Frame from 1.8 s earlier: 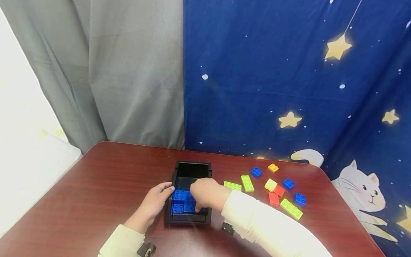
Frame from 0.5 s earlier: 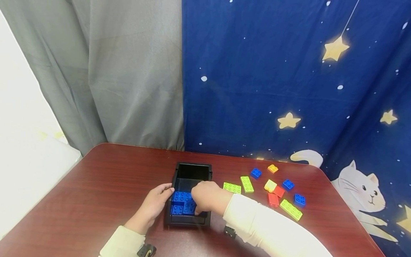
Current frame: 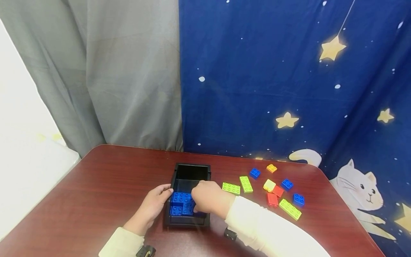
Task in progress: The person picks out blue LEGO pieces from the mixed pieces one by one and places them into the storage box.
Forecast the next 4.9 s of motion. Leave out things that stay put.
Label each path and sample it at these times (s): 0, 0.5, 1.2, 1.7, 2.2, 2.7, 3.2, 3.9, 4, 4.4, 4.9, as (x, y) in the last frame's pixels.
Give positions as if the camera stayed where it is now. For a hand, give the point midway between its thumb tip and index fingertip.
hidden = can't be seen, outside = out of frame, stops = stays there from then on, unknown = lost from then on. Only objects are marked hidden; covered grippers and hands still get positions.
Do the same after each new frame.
right hand: (192, 209) (188, 195) (207, 175) (230, 167) (239, 164) (244, 166) (248, 169) (251, 172) stops

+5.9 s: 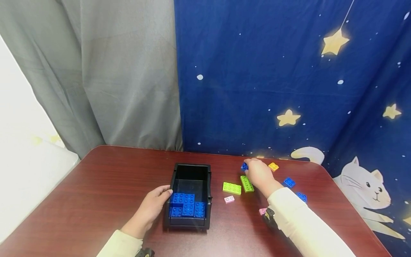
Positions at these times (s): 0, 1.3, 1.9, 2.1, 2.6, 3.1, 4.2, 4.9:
small blue LEGO brick: (245, 167) (208, 169) (196, 174) (193, 177) (187, 184) (184, 186) (180, 190) (179, 191)
right hand: (242, 167) (204, 170) (192, 176) (188, 178) (182, 183) (178, 185) (175, 190) unknown

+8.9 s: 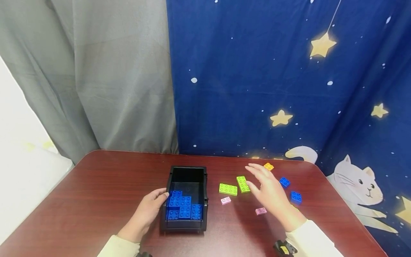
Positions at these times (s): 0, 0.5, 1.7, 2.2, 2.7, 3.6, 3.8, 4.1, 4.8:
small blue LEGO brick: (296, 197) (296, 197) (296, 197) (294, 194) (294, 194) (293, 194) (293, 194) (293, 193) (278, 183)
right hand: (243, 176) (269, 176) (289, 194) (290, 197) (290, 196) (290, 197) (291, 198) (290, 196) (274, 186)

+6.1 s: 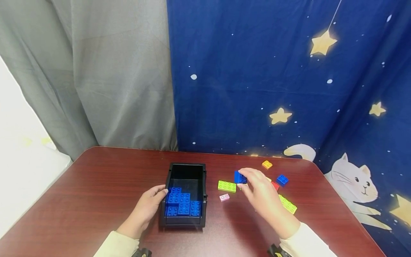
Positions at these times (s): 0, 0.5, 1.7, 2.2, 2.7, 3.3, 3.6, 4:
small blue LEGO brick: (240, 178) (228, 179) (206, 181) (199, 183) (193, 184) (192, 187) hidden hidden
right hand: (236, 180) (223, 183) (200, 183) (191, 184) (187, 185) (188, 187) (188, 189) (187, 194)

